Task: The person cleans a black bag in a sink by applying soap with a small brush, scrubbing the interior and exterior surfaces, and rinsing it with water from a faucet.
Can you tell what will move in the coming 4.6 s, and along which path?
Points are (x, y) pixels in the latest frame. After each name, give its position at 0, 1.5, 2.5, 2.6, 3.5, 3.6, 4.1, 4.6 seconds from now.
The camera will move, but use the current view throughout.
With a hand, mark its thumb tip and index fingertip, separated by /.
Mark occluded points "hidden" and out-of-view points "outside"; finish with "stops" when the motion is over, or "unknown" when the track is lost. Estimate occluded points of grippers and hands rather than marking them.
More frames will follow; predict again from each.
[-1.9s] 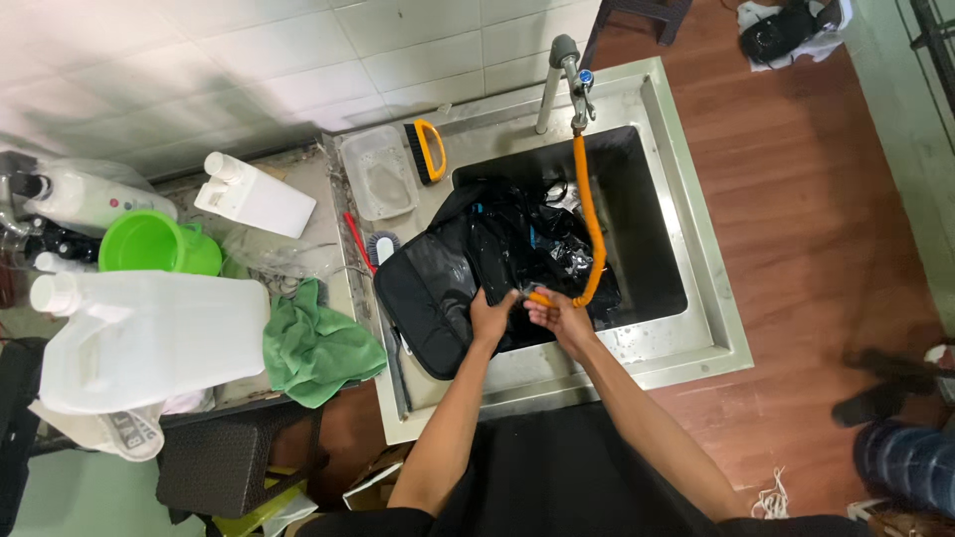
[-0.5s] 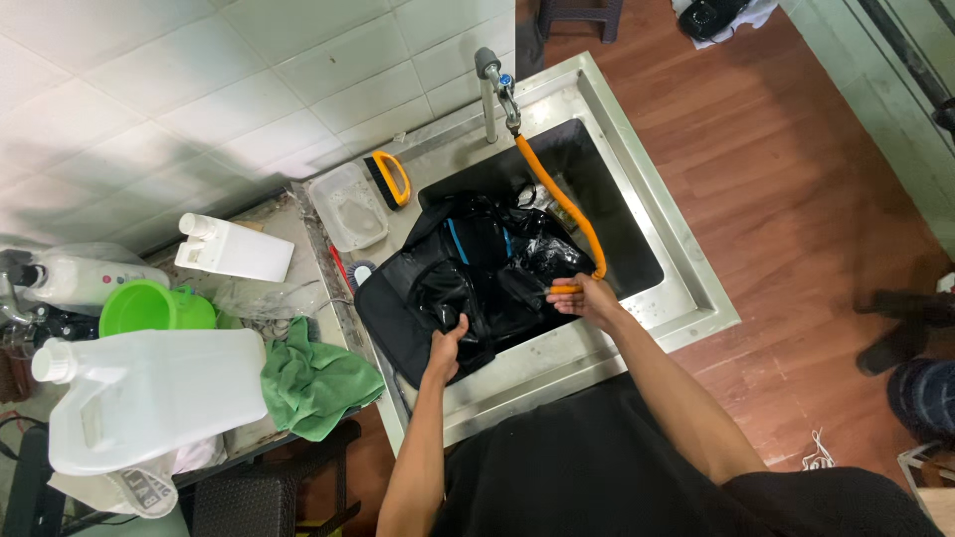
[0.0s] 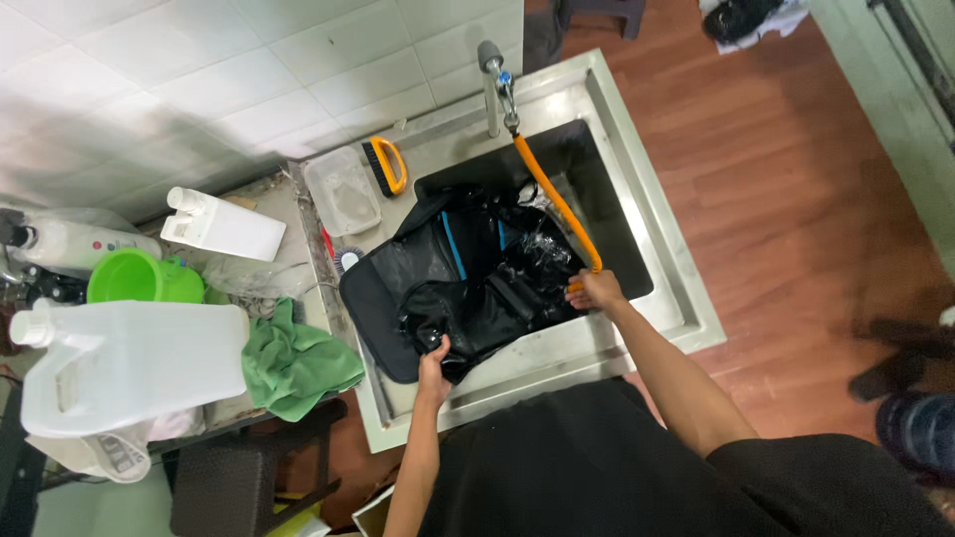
orange hose: (564, 209) (558, 200) (543, 204) (546, 208) (562, 200) (562, 200) (572, 201) (554, 225)
left hand: (450, 327)/(454, 329) (460, 339)/(464, 342) (536, 288)/(539, 273) (545, 291)/(547, 270) (516, 314)/(510, 316) (516, 314)/(511, 318) (484, 306)/(481, 312) (489, 312)/(477, 294)
right hand: (579, 270)/(568, 279) (591, 257)/(591, 267) (569, 269)/(569, 280) (579, 268)/(583, 280) (579, 262)/(565, 255) (579, 261)/(568, 253) (592, 266)/(594, 276) (541, 291)/(524, 287)

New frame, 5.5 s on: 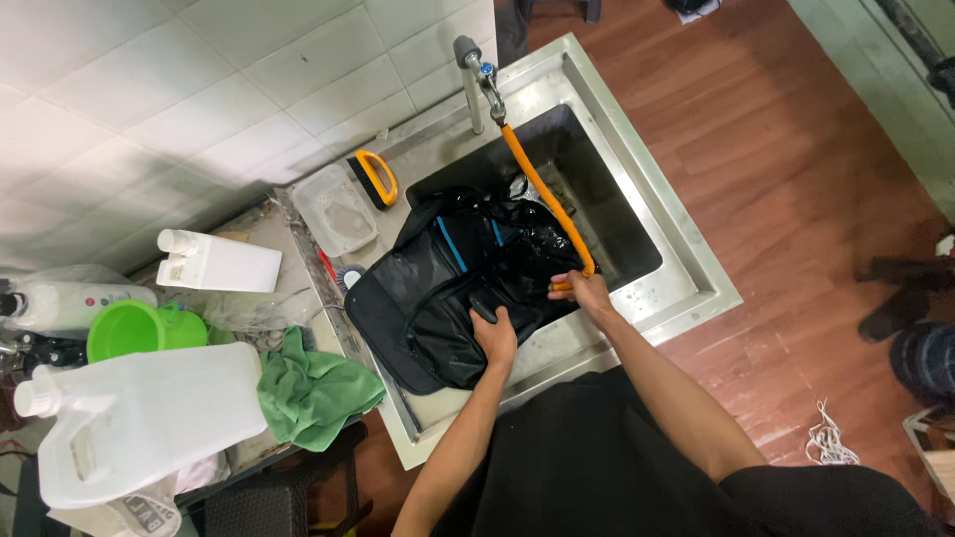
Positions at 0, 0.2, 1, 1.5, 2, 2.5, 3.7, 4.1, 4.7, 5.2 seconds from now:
black bag with blue stripes: (458, 288) (458, 289) (459, 289) (460, 290) (461, 294) (464, 291) (472, 280) (468, 273) (468, 265) (467, 279)
orange hose: (554, 206) (564, 205) (549, 217) (562, 211) (546, 205) (562, 196) (555, 180) (547, 191) (497, 236) (503, 236)
left hand: (499, 304)/(477, 302) (492, 300)/(489, 298) (482, 289)/(491, 288) (484, 301)/(484, 296) (495, 297)/(491, 294) (486, 292)/(487, 300) (511, 295)/(482, 305) (525, 283)/(491, 263) (536, 245)/(540, 248) (536, 248)/(544, 249)
right hand: (566, 277)/(547, 276) (561, 281)/(540, 280) (532, 290)/(514, 292) (559, 281)/(540, 282) (560, 286)/(542, 284) (576, 272)/(558, 266) (587, 232)/(588, 242) (574, 240)/(578, 248) (575, 230)/(559, 242) (550, 239)/(549, 253)

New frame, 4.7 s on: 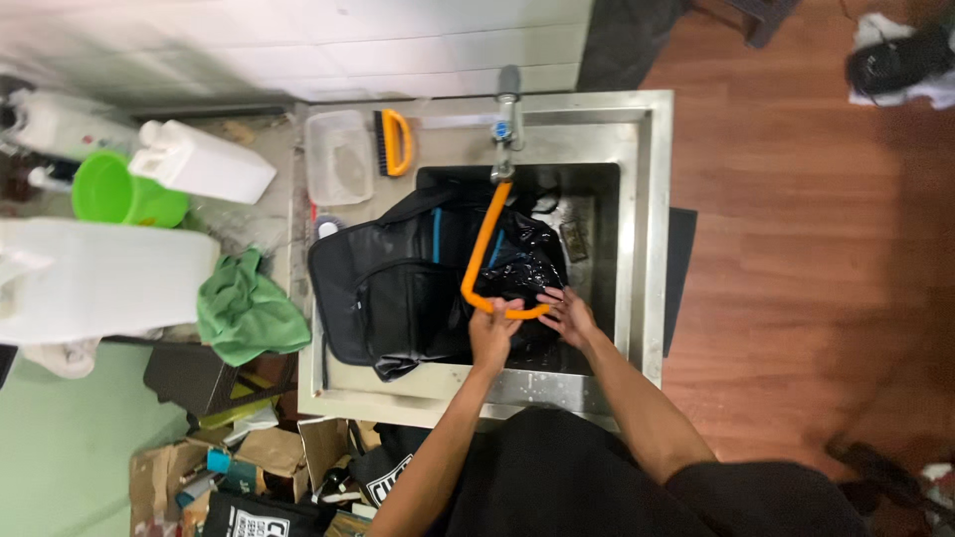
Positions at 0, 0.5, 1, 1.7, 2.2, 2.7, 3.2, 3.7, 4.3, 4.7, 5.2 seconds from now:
orange hose: (473, 270) (476, 276) (547, 255) (556, 242) (561, 243) (569, 238) (585, 236) (580, 248) (577, 247) (578, 244) (573, 252)
white-handled scrub brush: (327, 230) (327, 230) (327, 230) (327, 230) (346, 231) (286, 294) (522, 343) (523, 348) (522, 351) (523, 353) (519, 346)
left hand: (501, 300)/(507, 301) (496, 305)/(506, 308) (522, 318)/(524, 301) (327, 311)/(327, 299) (338, 299)/(343, 293) (308, 321)/(295, 311) (502, 358)/(496, 357) stops
right hand: (565, 289)/(547, 290) (543, 280)/(534, 292) (536, 329)/(533, 313) (533, 316)/(536, 312) (534, 320)/(543, 321) (575, 327)/(589, 334) (593, 315)/(591, 306) (576, 322)/(574, 316) (570, 319)/(571, 318) (567, 315)/(572, 315) (572, 330)/(572, 330)

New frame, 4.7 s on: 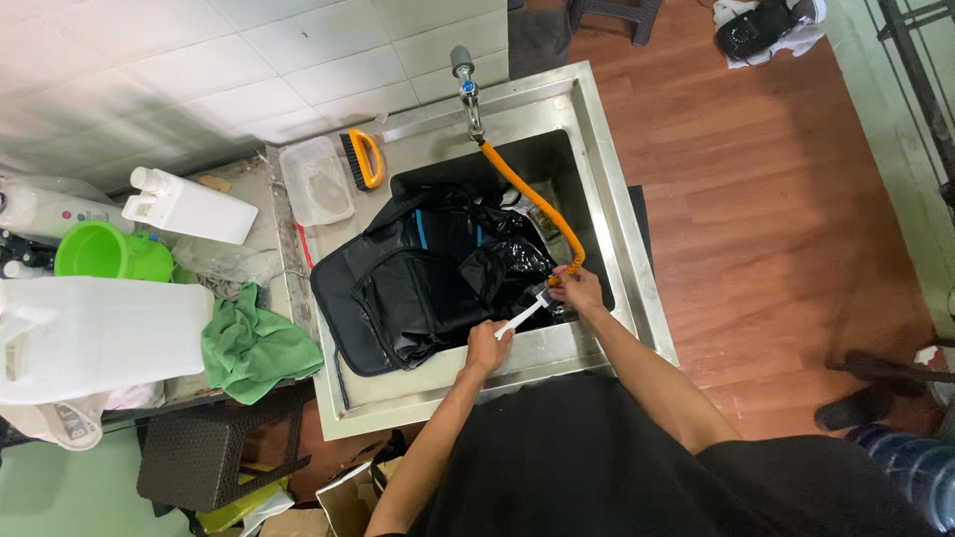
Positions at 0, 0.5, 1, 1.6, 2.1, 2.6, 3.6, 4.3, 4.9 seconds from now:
black bag with blue stripes: (425, 279) (425, 279) (425, 279) (425, 279) (425, 279) (425, 279) (400, 287) (425, 287) (432, 279)
orange hose: (545, 206) (542, 211) (534, 206) (488, 172) stops
white-handled scrub brush: (525, 313) (520, 306) (513, 311) (542, 258) (584, 175) (567, 259) (339, 195) (350, 183) (503, 291)
left hand: (510, 329)/(507, 321) (509, 326)/(504, 322) (501, 333)/(500, 330) (527, 287)/(529, 290) (468, 104)/(464, 73) (451, 132)/(442, 132) (440, 318)/(440, 308) (489, 310)/(494, 281) (470, 287)/(457, 277)
right hand: (554, 267)/(558, 269) (562, 275)/(562, 278) (550, 273)/(555, 275) (543, 289)/(533, 285) (632, 222)/(616, 167) (587, 284)/(581, 261) (341, 202)/(350, 197) (366, 199)/(370, 187) (531, 314)/(528, 299)

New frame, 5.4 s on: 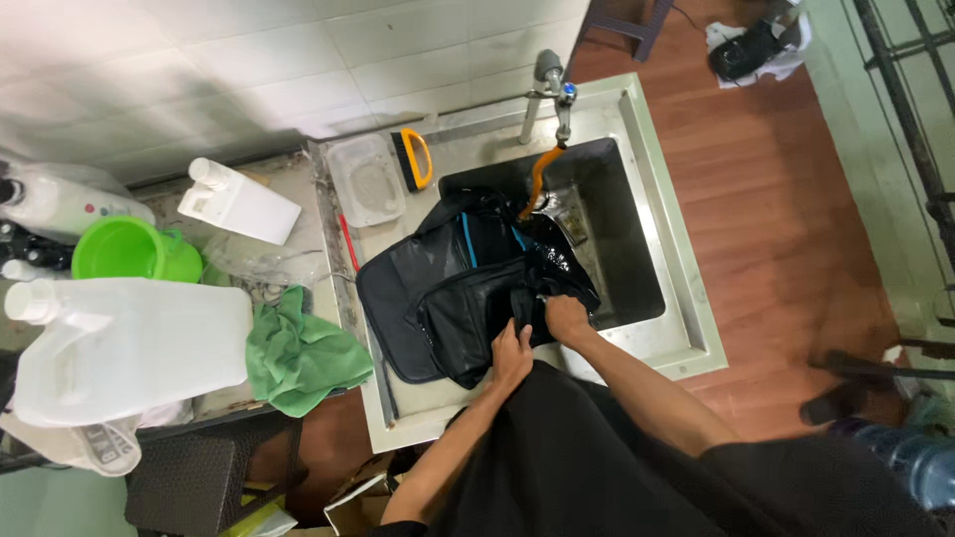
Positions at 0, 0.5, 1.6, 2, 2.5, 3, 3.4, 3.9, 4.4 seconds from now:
left hand: (526, 325)/(518, 316) (522, 326)/(524, 322) (521, 334)/(529, 339) (513, 329)/(520, 327) (517, 332)/(522, 321) (514, 329)/(517, 317) (512, 327)/(515, 316) (509, 328)/(505, 315) (511, 330)/(518, 328)
right hand: (556, 313)/(558, 317) (553, 319)/(554, 315) (575, 313)/(578, 315) (565, 317)/(568, 326) (557, 313)/(558, 315) (560, 313)/(565, 325) (554, 304)/(559, 318) (547, 311)/(550, 315) (558, 295)/(561, 292)

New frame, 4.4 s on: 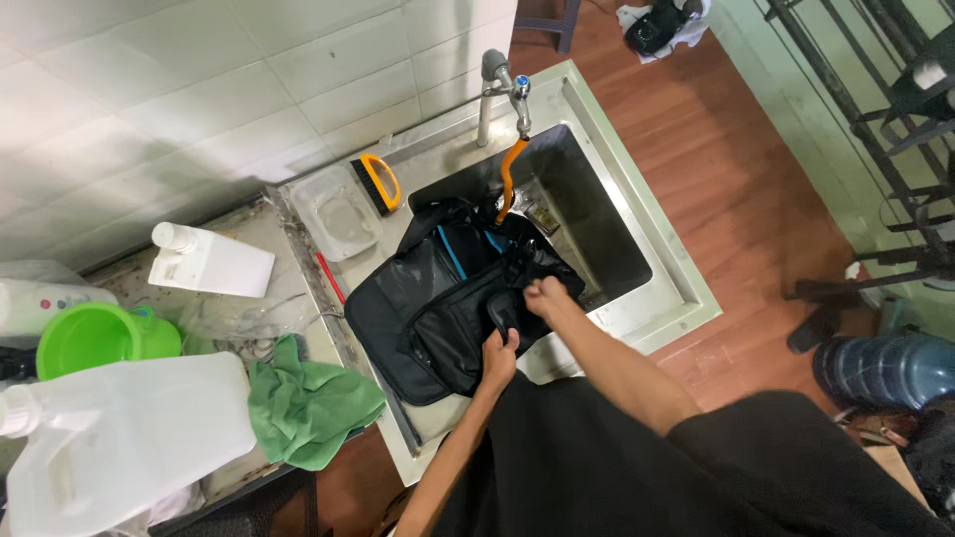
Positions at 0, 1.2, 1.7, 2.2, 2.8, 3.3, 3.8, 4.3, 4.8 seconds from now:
left hand: (513, 325)/(518, 322) (505, 330)/(512, 333) (503, 329)/(511, 337) (502, 327)/(505, 335) (507, 324)/(516, 334) (503, 320)/(513, 331) (514, 326)/(521, 333) (517, 328)/(524, 337) (513, 331)/(520, 342)
right hand: (546, 283)/(548, 280) (545, 317)/(542, 312) (543, 315)/(550, 309) (549, 317)/(542, 310) (543, 326)/(542, 326) (559, 338)/(553, 339) (542, 302)/(540, 306) (544, 312)/(546, 316) (532, 322)/(530, 328)

